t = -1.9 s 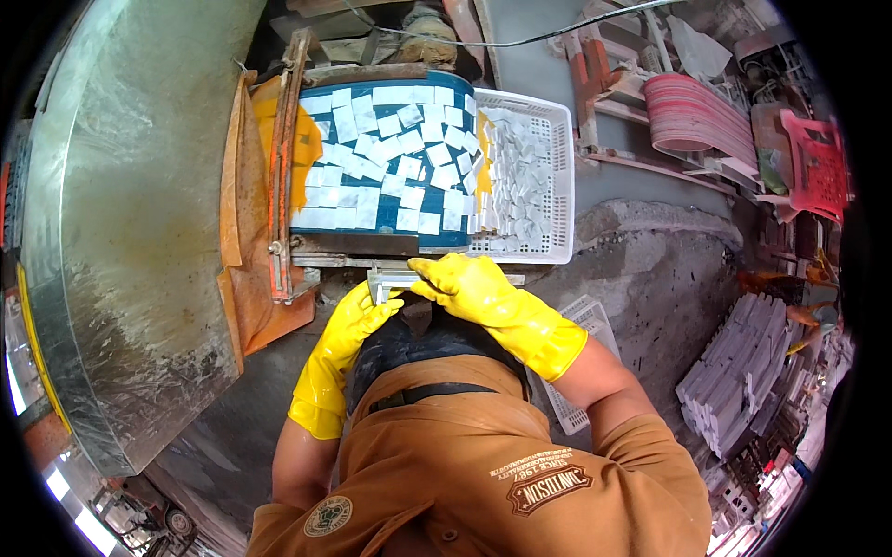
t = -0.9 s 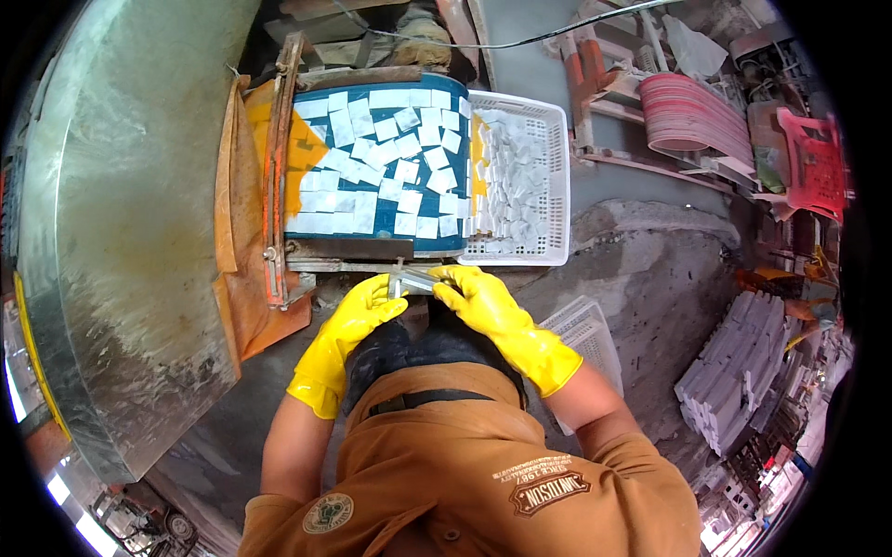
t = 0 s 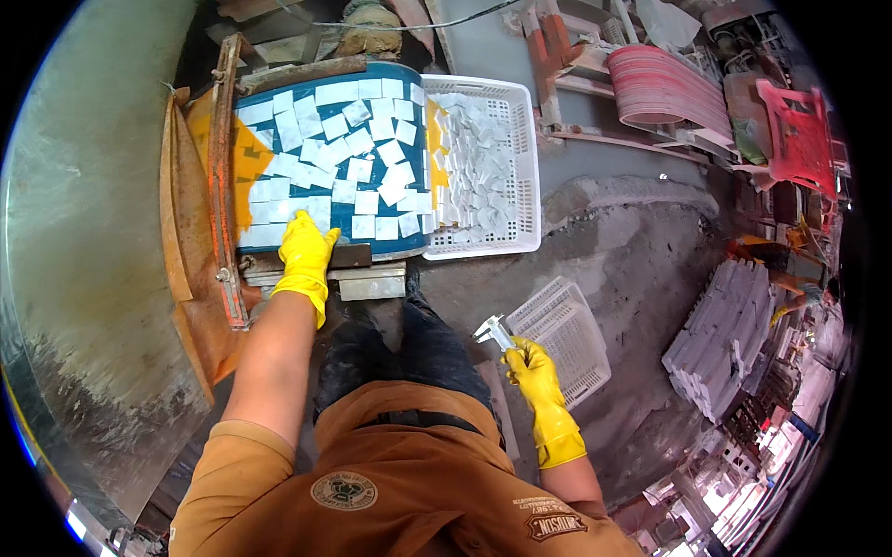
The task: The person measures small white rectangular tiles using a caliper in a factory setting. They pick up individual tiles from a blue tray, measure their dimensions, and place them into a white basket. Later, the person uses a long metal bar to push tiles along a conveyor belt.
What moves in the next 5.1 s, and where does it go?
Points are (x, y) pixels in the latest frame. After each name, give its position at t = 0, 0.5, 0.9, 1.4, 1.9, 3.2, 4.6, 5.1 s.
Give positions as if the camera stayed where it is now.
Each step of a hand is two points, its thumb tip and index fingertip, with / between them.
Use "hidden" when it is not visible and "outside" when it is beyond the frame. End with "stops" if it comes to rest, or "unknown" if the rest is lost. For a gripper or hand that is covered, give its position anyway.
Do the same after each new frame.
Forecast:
metal vernier caliper: (502, 338) (501, 326) (431, 290) (336, 287) (335, 287) (339, 288) (500, 328) (467, 306)
small white tile: (319, 223) (307, 221) (324, 290) (304, 325) (304, 321) (309, 321) hidden hidden
left hand: (335, 234)/(299, 212) (315, 226)/(312, 219) (320, 285)/(330, 265) (305, 315)/(314, 313) (303, 317)/(312, 309) (326, 323)/(329, 297) (314, 235)/(281, 206) (292, 248)/(301, 229)
right hand: (510, 352)/(508, 343) (506, 342)/(509, 329) (435, 307)/(443, 285) (363, 300)/(354, 269) (360, 299)/(357, 272) (359, 299)/(356, 270) (499, 352)/(498, 340) (474, 330)/(470, 314)

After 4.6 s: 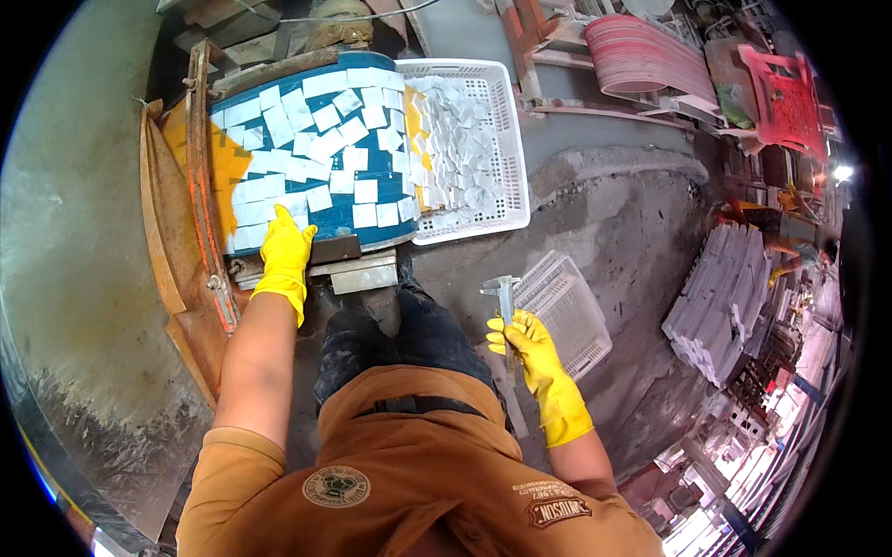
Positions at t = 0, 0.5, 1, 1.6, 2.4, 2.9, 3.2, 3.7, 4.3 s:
metal vernier caliper: (506, 304) (471, 284) (361, 271) (334, 291) (343, 286) (343, 283) (345, 282) (405, 244) (485, 303)
small white tile: (298, 223) (300, 238) (330, 302) (320, 306) (326, 303) (326, 300) (328, 298) (324, 275) hidden
left hand: (311, 230)/(274, 205) (290, 245)/(297, 225) (327, 314)/(328, 289) (328, 326)/(329, 307) (330, 321)/(330, 284) (329, 317)/(331, 285) (330, 315)/(333, 286) (332, 279)/(329, 276) (296, 234)/(259, 226)
right hand: (507, 327)/(504, 316) (481, 307)/(475, 292) (380, 288)/(368, 246) (360, 298)/(346, 264) (366, 297)/(356, 264) (365, 295)/(356, 261) (366, 294)/(358, 262) (416, 266)/(417, 244) (490, 318)/(490, 306)

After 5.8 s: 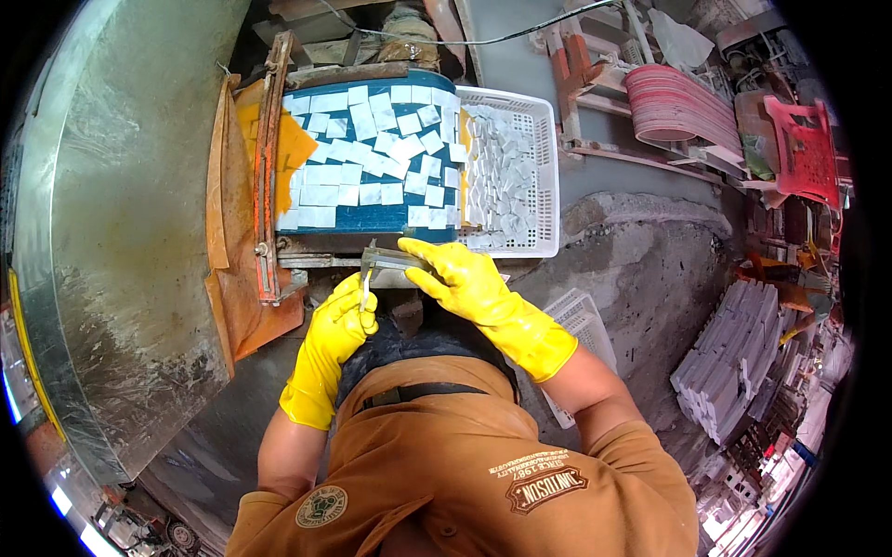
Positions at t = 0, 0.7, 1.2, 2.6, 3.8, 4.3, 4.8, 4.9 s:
metal vernier caliper: (396, 260) (388, 267) (386, 273) (386, 271) (392, 267) (495, 289) (508, 331) (506, 326)
left hand: (352, 292)/(362, 273) (351, 300)/(362, 279) (349, 302)/(360, 279) (367, 294)/(375, 278) (365, 288)/(371, 275) (374, 222)/(347, 202) (341, 219)/(309, 200) (340, 218)/(312, 200)
right hand: (414, 277)/(408, 244) (413, 281)/(403, 251) (408, 287)/(399, 256) (404, 283)/(398, 255) (408, 277)/(404, 253) (496, 306)/(496, 294) (510, 346)/(510, 337) (507, 342)/(507, 332)

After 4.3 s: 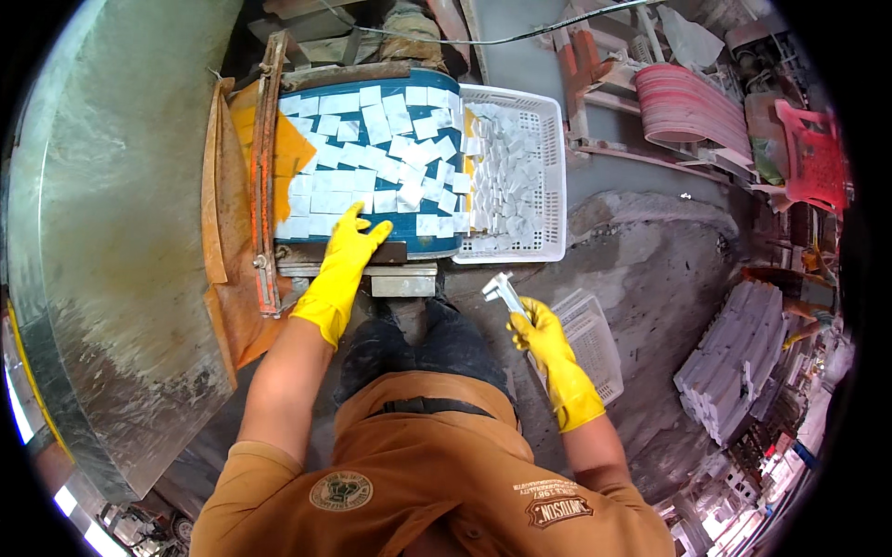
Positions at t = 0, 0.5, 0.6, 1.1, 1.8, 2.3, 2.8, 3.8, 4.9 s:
metal vernier caliper: (510, 298) (522, 340) (521, 335) (494, 305) (380, 279) (380, 292) (382, 291) (383, 289) (500, 314)
small white tile: (336, 224) (343, 216) (342, 215) (342, 245) (349, 316) (356, 316) (356, 316) (360, 310) hidden
left hand: (387, 229)/(358, 207) (352, 224)/(318, 204) (350, 223)/(321, 204) (332, 243)/(338, 229) (341, 309)/(349, 286) (345, 314)/(355, 291) (351, 314)/(367, 292) (366, 319)/(377, 295) (361, 222)/(325, 201)
right hand: (512, 316)/(511, 304) (524, 355)/(524, 345) (521, 351)/(521, 340) (499, 323)/(495, 317) (405, 294)/(394, 263) (403, 304)/(395, 273) (404, 304)/(400, 275) (403, 302)/(398, 273) (506, 330)/(509, 318)

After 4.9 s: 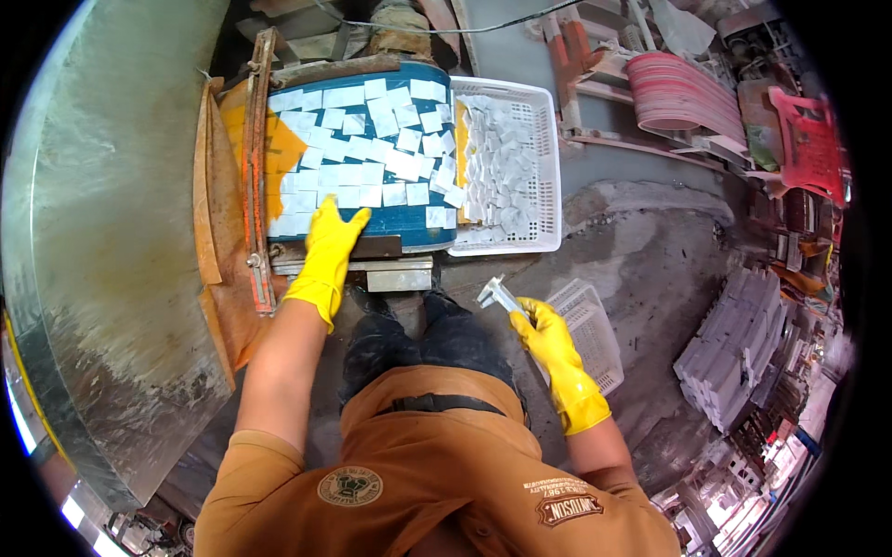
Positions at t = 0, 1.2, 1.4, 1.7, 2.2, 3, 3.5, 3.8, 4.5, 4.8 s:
metal vernier caliper: (507, 301) (430, 266) (400, 270) (385, 274) (378, 280) (381, 283) (382, 284) (383, 285) (439, 246) (484, 288)
small white tile: hidden (366, 289) (363, 299) (361, 300) (356, 302) (359, 304) (361, 301) (362, 301) (342, 281) hidden
left hand: (366, 215)/(329, 195) (353, 294)/(366, 274) (350, 300)/(364, 280) (349, 307)/(362, 286) (343, 308)/(354, 288) (338, 303)/(363, 290) (357, 311)/(370, 294) (357, 311)/(371, 298) (354, 283)/(348, 280) (379, 220)/(356, 193)
right hand: (514, 315)/(516, 304) (440, 285)/(443, 253) (416, 288)/(413, 253) (407, 292)/(399, 258) (400, 294)/(394, 262) (402, 298)/(395, 268) (402, 297)/(397, 268) (402, 297)/(397, 268) (447, 268)/(452, 246) (494, 306)/(496, 292)

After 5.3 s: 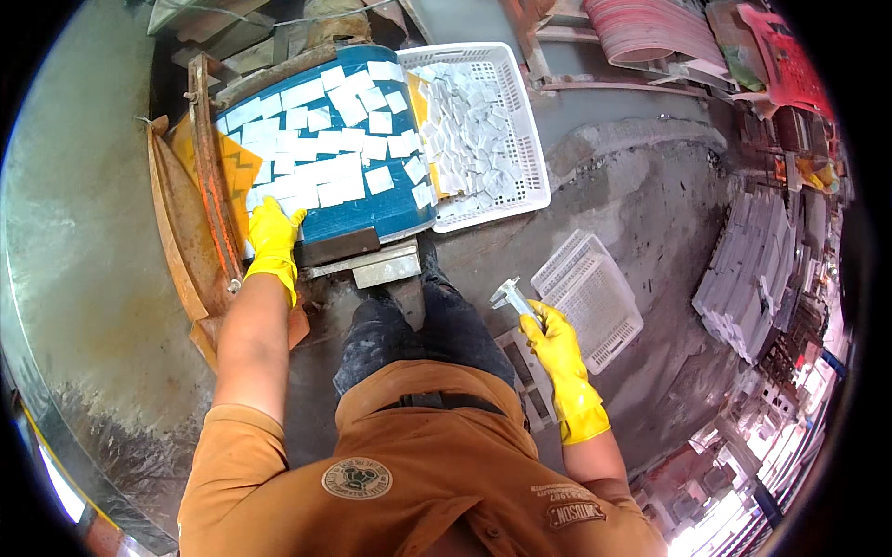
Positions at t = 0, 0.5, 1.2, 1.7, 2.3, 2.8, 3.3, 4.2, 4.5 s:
metal vernier caliper: (517, 302) (501, 297) (372, 257) (351, 278) stops
small white tile: (274, 238) (292, 232) (335, 291) (330, 304) (331, 310) (336, 308) stops
left hand: (304, 213)/(268, 200) (271, 207)/(265, 203) (329, 302)/(334, 271) (326, 312)/(328, 285) (325, 320)/(331, 292) (331, 317)/(335, 293) (330, 312)/(339, 289) (330, 311)/(347, 298) (328, 309)/(345, 297)
right hand: (526, 320)/(527, 309) (511, 313)/(514, 295) (393, 276)/(385, 243) (376, 288)/(363, 257) (375, 293)/(366, 264) (373, 292)/(367, 263) stops

